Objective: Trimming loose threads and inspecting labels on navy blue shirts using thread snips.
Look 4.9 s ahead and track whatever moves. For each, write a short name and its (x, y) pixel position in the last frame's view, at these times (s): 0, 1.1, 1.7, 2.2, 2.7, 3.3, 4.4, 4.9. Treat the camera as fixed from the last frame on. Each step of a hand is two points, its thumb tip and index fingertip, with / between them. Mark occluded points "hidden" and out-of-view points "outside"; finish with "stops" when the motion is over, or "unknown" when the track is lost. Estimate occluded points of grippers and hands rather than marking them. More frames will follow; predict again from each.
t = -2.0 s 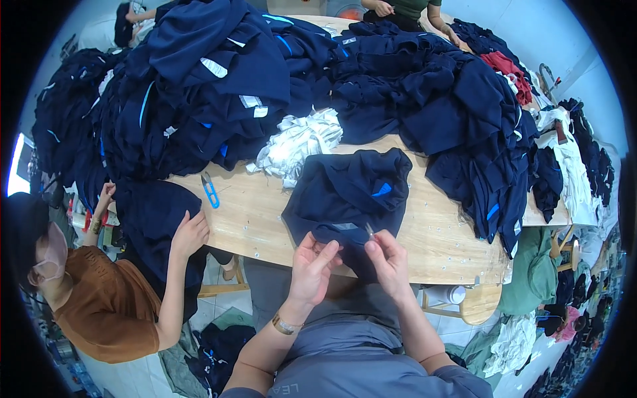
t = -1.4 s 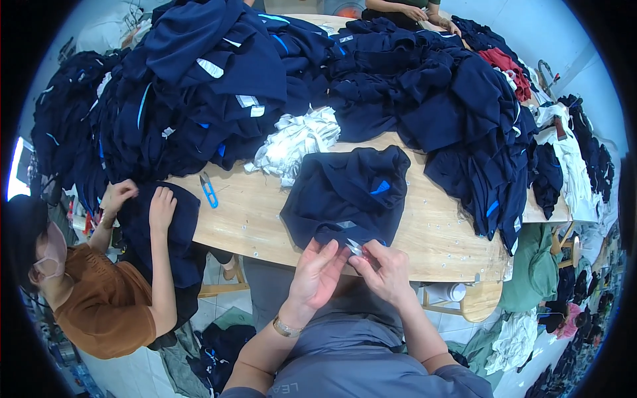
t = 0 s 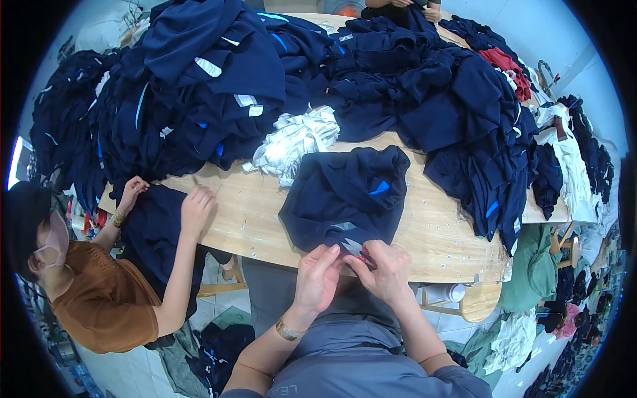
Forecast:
red-handled thread snips: (357, 251) (388, 195) (373, 196) (576, 164) (443, 182) (427, 217) (385, 230) (377, 218)
navy garment with blue stripes: (345, 199) (341, 216) (341, 215) (321, 209) (339, 214) (333, 223) (327, 189) (323, 199)
left hand: (332, 249)/(338, 250) (282, 277)/(276, 274) (316, 264)/(305, 251) (147, 232)/(140, 214) (246, 223)/(241, 221) (285, 272)/(285, 282) (299, 153)/(284, 154) (342, 252)/(335, 248)
right hand: (346, 258)/(366, 258) (374, 205)/(392, 196) (373, 202)/(379, 193) (547, 140)/(558, 154) (418, 189)/(433, 190) (397, 231)/(416, 230) (363, 231)/(377, 235) (349, 231)/(369, 231)

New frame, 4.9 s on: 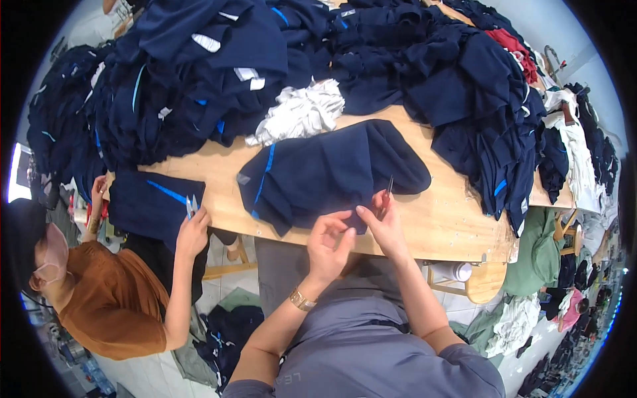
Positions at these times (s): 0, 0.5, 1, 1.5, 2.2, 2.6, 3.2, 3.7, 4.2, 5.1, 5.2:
red-handled thread snips: (387, 194) (386, 210) (377, 194) (396, 204) (368, 176) (375, 197) (354, 216) (419, 206) (419, 222) (459, 190) (464, 178)
navy garment with blue stripes: (331, 174) (330, 178) (331, 180) (333, 179) (328, 188) (331, 185) (330, 186) (336, 186) (335, 189) (351, 188) (352, 188)
left hand: (351, 229)/(344, 225) (338, 226)/(343, 220) (299, 218)/(291, 218) (291, 212)/(286, 207) (285, 217)/(285, 216) (289, 219)/(287, 204) (267, 221)/(259, 203) (266, 246)/(273, 242) (339, 253)/(339, 232) (216, 199)/(225, 199) (218, 195)/(230, 196)
right hand: (359, 207)/(379, 207) (366, 212)/(378, 214) (372, 198)/(379, 196) (375, 201)/(389, 198) (340, 189)/(361, 189) (353, 194)/(370, 197) (339, 224)/(358, 213) (394, 210)/(406, 208) (399, 229)/(408, 225) (430, 184)/(440, 191) (451, 169)/(459, 176)

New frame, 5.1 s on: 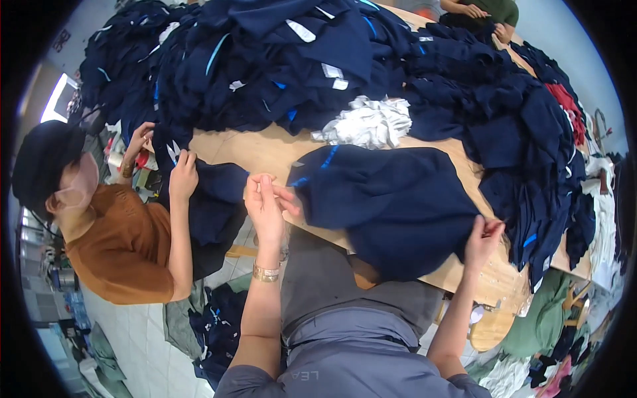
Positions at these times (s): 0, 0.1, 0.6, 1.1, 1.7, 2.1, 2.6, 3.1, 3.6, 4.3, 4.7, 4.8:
red-handled thread snips: (492, 228) (498, 218) (478, 185) (465, 193) (476, 207) (439, 164) (394, 219) (398, 219) (439, 257) (444, 262) (430, 239) (441, 251)
navy garment with blue stripes: (390, 204) (391, 204) (390, 205) (388, 206) (380, 211) (375, 218) (358, 214) (347, 227) (361, 235) (362, 217) (361, 213) (366, 227)
left hand: (266, 180)/(275, 183) (268, 177)/(280, 181) (341, 197)/(332, 190) (322, 190)/(311, 186) (398, 217)/(396, 191) (381, 205)/(375, 192) (338, 202)/(334, 182) (331, 243)/(318, 236) (301, 197)/(290, 177) (297, 248)/(287, 234) (355, 251)/(353, 218) (347, 238)/(354, 204)
right hand: (467, 217)/(474, 225) (489, 206)/(494, 214) (460, 187)/(471, 186) (447, 196)/(464, 191) (441, 215)/(461, 205) (409, 175)/(433, 176) (372, 218)/(393, 215) (374, 229)/(398, 223) (437, 254)/(440, 249) (424, 256)/(439, 257) (404, 248)/(423, 239) (400, 264)/(425, 253)

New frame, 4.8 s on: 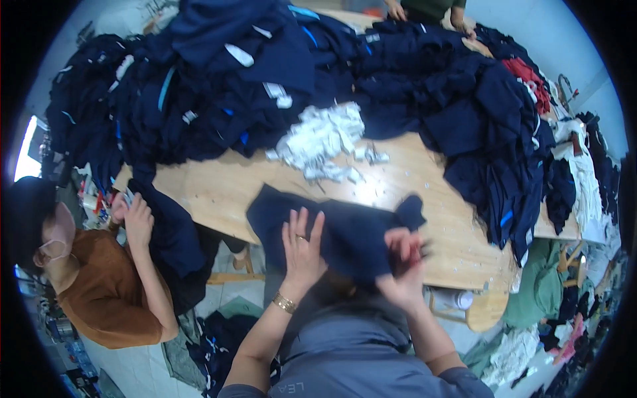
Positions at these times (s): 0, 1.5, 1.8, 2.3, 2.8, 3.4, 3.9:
red-handled thread snips: (416, 251) (509, 130) (556, 111) (513, 154) (465, 194) (395, 217) (400, 263)
navy garment with white stripe: (483, 107) (506, 109) (522, 106) (532, 280) (359, 225) stops
left hand: (323, 249)/(323, 216) (331, 279)/(339, 264) (318, 265)/(322, 247) (410, 289)/(412, 237) (297, 252)/(281, 229) (251, 233)/(248, 221) (336, 249)/(346, 258)
right hand: (376, 269)/(399, 254) (497, 123)/(499, 132) (541, 93)/(547, 111) unknown

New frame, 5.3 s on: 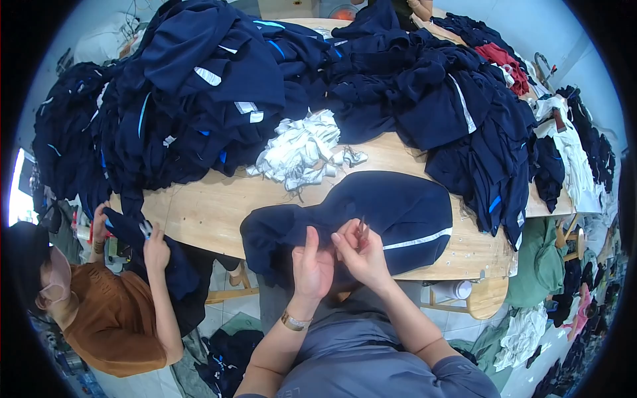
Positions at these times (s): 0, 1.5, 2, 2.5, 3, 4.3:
red-handled thread snips: (360, 230) (351, 235) (349, 237) (354, 236) (353, 239) (360, 235)
left hand: (302, 231)/(326, 238) (302, 221)/(322, 220) (305, 225)/(325, 226) (309, 228)/(328, 230) (313, 230)/(327, 230) (320, 231)/(324, 244)
right hand: (331, 237)/(350, 244) (341, 245)/(357, 240) (342, 245)/(359, 241) (348, 246)/(366, 241) (348, 250)/(366, 242) (352, 247)/(369, 237)

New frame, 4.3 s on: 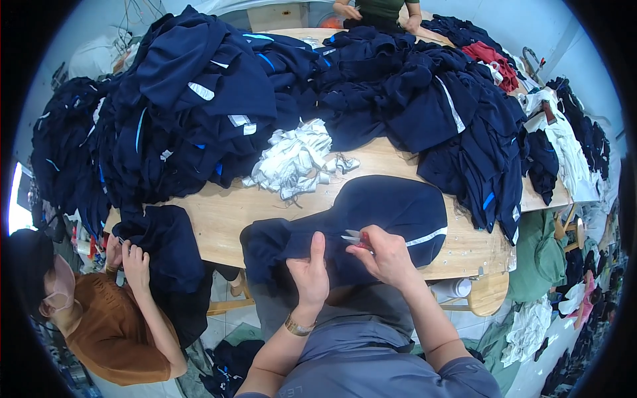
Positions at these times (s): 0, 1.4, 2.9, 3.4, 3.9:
red-handled thread snips: (356, 239) hidden (374, 228) (371, 248) (350, 244)
left hand: (317, 236)/(321, 248) (307, 228)/(326, 230) stops
right hand: (349, 251)/(365, 240) (332, 284)/(343, 281) (355, 238)/(359, 247) (354, 258)/(356, 257) (342, 251)/(358, 246)

